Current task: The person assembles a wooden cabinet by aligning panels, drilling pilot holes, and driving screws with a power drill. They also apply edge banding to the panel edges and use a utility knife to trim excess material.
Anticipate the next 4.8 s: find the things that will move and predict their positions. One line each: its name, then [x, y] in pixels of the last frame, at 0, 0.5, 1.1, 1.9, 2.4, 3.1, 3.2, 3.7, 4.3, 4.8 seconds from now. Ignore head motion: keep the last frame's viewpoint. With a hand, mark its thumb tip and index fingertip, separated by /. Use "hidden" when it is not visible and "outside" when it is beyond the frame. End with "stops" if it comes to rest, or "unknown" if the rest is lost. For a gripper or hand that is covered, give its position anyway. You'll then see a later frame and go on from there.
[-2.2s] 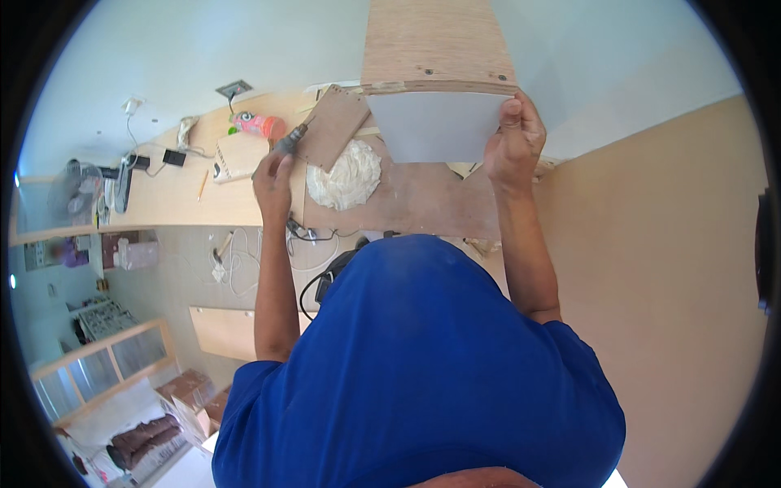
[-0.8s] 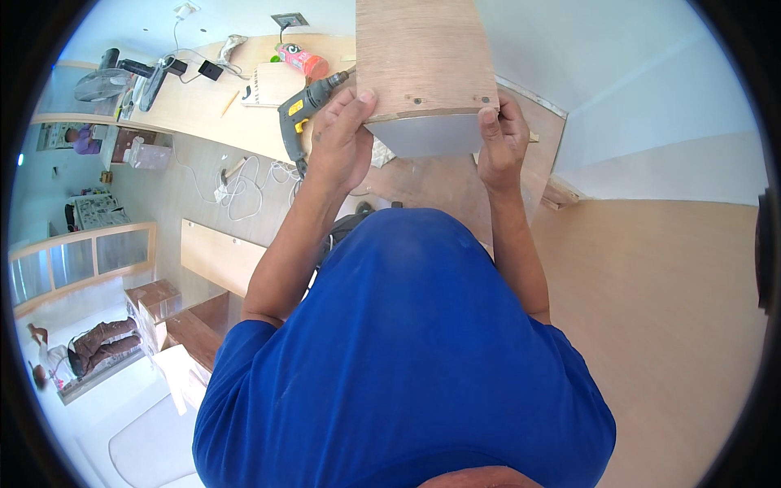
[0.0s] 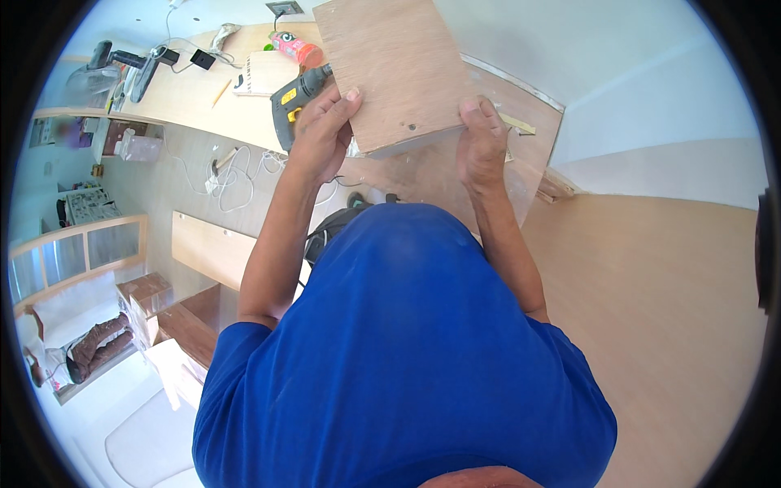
plywood cabinet assembly with white panel: [397, 79] [383, 110] [389, 111] [406, 108] [388, 94] [274, 149] [257, 155] [189, 183] [154, 226] [130, 207]
left hand: [354, 92]/[366, 84] [322, 80]/[343, 77] [332, 96]/[347, 93] [361, 94]/[370, 90] [362, 128]/[350, 127] [238, 162]/[248, 156] [222, 168]/[234, 162] [184, 213]/[193, 210] [173, 259]/[159, 249] [138, 225]/[134, 224]
right hand: [470, 99]/[456, 100] [430, 90]/[419, 87] [445, 82]/[433, 84] [478, 81]/[451, 73] [454, 114]/[447, 102] [297, 115]/[296, 114] [274, 118]/[271, 119] [199, 177]/[208, 173] [158, 236]/[163, 220] [133, 200]/[142, 192]

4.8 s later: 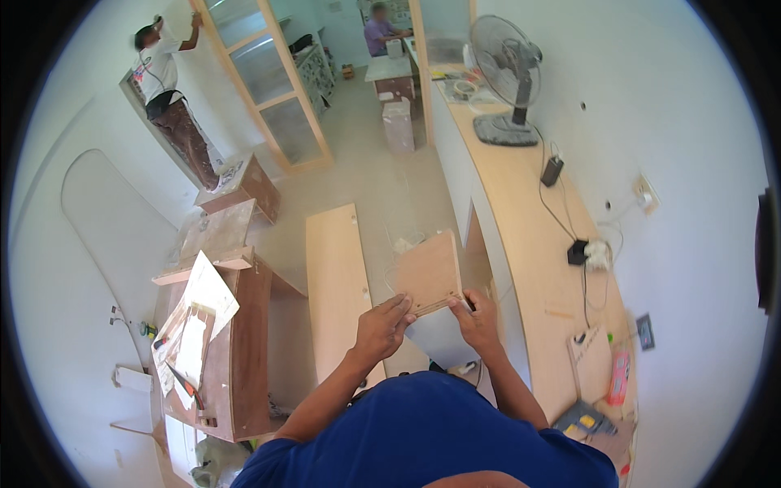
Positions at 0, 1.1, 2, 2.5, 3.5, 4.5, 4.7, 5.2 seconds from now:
plywood cabinet assembly with white panel: [431, 287] [387, 173] [394, 116] [391, 93] [421, 78] [464, 78] [465, 73] [470, 65]
long wood-colored edge banding strip: hidden hidden [472, 67] [472, 67] [472, 67] [472, 67] [480, 72] [478, 46]
left hand: [414, 316]/[410, 303] [333, 263]/[329, 265] [330, 202]/[326, 209] [329, 163]/[329, 165] [393, 103]/[390, 104] [480, 87]/[485, 87] [484, 87]/[487, 88] [477, 49]/[483, 47]
right hand: [448, 301]/[458, 301] [394, 159]/[401, 167] [405, 109]/[406, 116] [394, 89]/[398, 97] [423, 75]/[427, 81] [457, 73]/[463, 80] [466, 70]/[470, 74] [475, 61]/[480, 66]

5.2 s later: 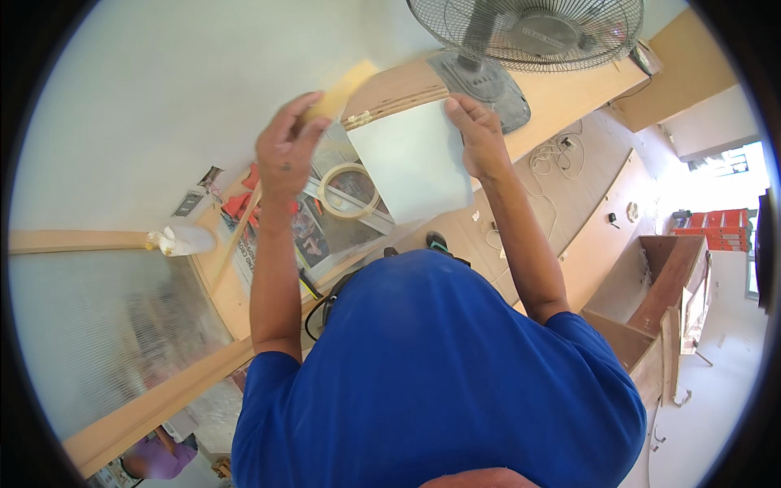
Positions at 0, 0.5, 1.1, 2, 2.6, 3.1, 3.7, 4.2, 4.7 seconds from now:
long wood-colored edge banding strip: [320, 110] [367, 111] [381, 105] [393, 107] [391, 107] [393, 103] [365, 111] [366, 118] [376, 119]
left hand: [324, 120]/[317, 99] [377, 122]/[374, 99] [377, 117]/[376, 101] [382, 111]/[377, 108] [380, 109]/[375, 107] [381, 108]/[377, 105] [358, 112]/[356, 109] [357, 123]/[348, 121] [370, 123]/[360, 115]
right hand: [447, 101]/[434, 100] [445, 100]/[426, 97] [445, 92]/[420, 94] [408, 109]/[412, 113] [413, 104]/[413, 105] [409, 102]/[412, 102] [421, 86]/[429, 92] [416, 92]/[424, 96] [422, 94]/[428, 99]

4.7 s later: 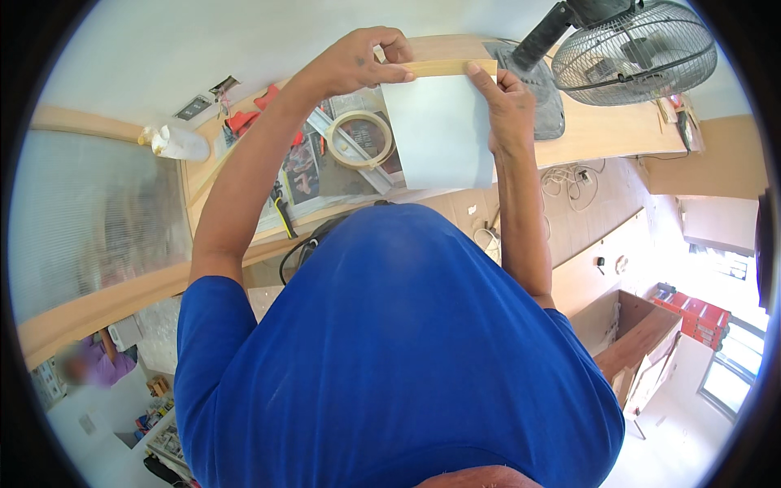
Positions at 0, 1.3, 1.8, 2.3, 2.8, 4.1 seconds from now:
plywood cabinet assembly with white panel: [439, 116] [455, 120] [458, 121] [459, 124] [458, 121] [455, 115]
long wood-colored edge banding strip: [417, 68] [443, 72] [442, 73] [437, 71] [434, 74] [445, 60]
left hand: [408, 74]/[400, 64] [416, 70]/[435, 64] [426, 69]/[443, 62] [421, 69]/[424, 64] [418, 75]/[410, 71] [444, 65]/[437, 58]
right hand: [472, 65]/[475, 74] [498, 73]/[494, 85] [497, 74]/[498, 87] [502, 78]/[502, 89] [494, 74]/[496, 87] [488, 69]/[486, 69]

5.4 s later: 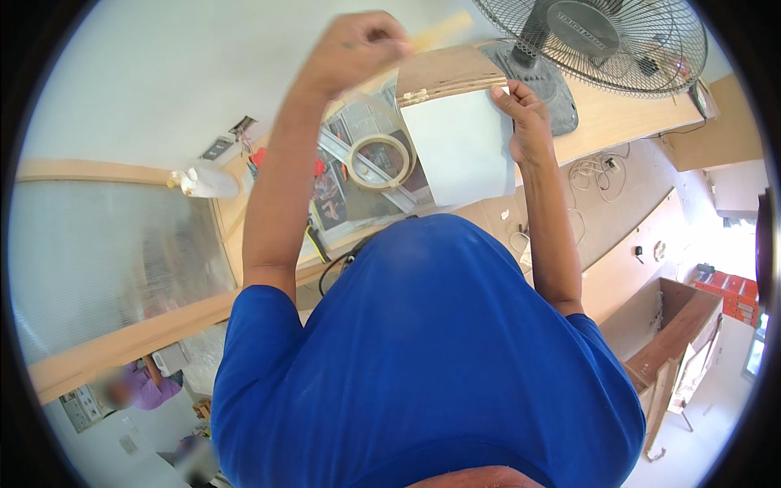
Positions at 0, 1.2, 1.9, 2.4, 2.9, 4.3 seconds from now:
plywood cabinet assembly with white panel: [456, 126] [424, 121] [516, 281] [586, 343] [612, 357] [669, 430]
long wood-colored edge banding strip: [412, 44] [276, 166] [276, 166] [276, 166] hidden hidden
left hand: [400, 53]/[393, 53] [405, 158]/[408, 130] [401, 227]/[395, 222] [462, 246]/[459, 236] [502, 230]/[496, 220] [680, 320]/[679, 314]
right hand: [489, 87]/[489, 84] [455, 144]/[465, 105] [524, 282]/[534, 280] [580, 345]/[580, 342] [613, 359]/[609, 361] [670, 439]/[662, 441]

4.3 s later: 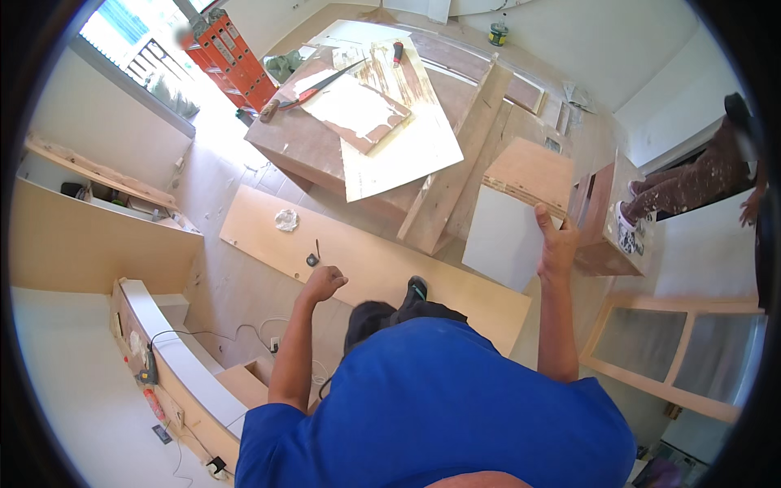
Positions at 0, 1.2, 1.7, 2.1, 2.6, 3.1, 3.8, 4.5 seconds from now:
plywood cabinet assembly with white panel: [519, 210] [437, 118] [382, 65] [359, 88] [352, 105] [347, 100] [333, 76] [326, 84]
red and black utility knife: [398, 52] [395, 58] [327, 59] [299, 136] [318, 144] [313, 135] [265, 80] [259, 92]
left hand: [346, 278]/[340, 279] [395, 59]/[401, 59] [336, 68]/[341, 67] [314, 135]/[320, 136] [331, 136]/[334, 138] [329, 140]/[330, 139] [299, 82]/[296, 82] [289, 91]/[288, 95]
right hand: [539, 207]/[541, 202] [417, 110]/[445, 134] [379, 62]/[394, 65] [345, 93]/[362, 89] [340, 119]/[354, 111] [341, 111]/[355, 104] [322, 79]/[328, 75] [310, 95]/[318, 94]

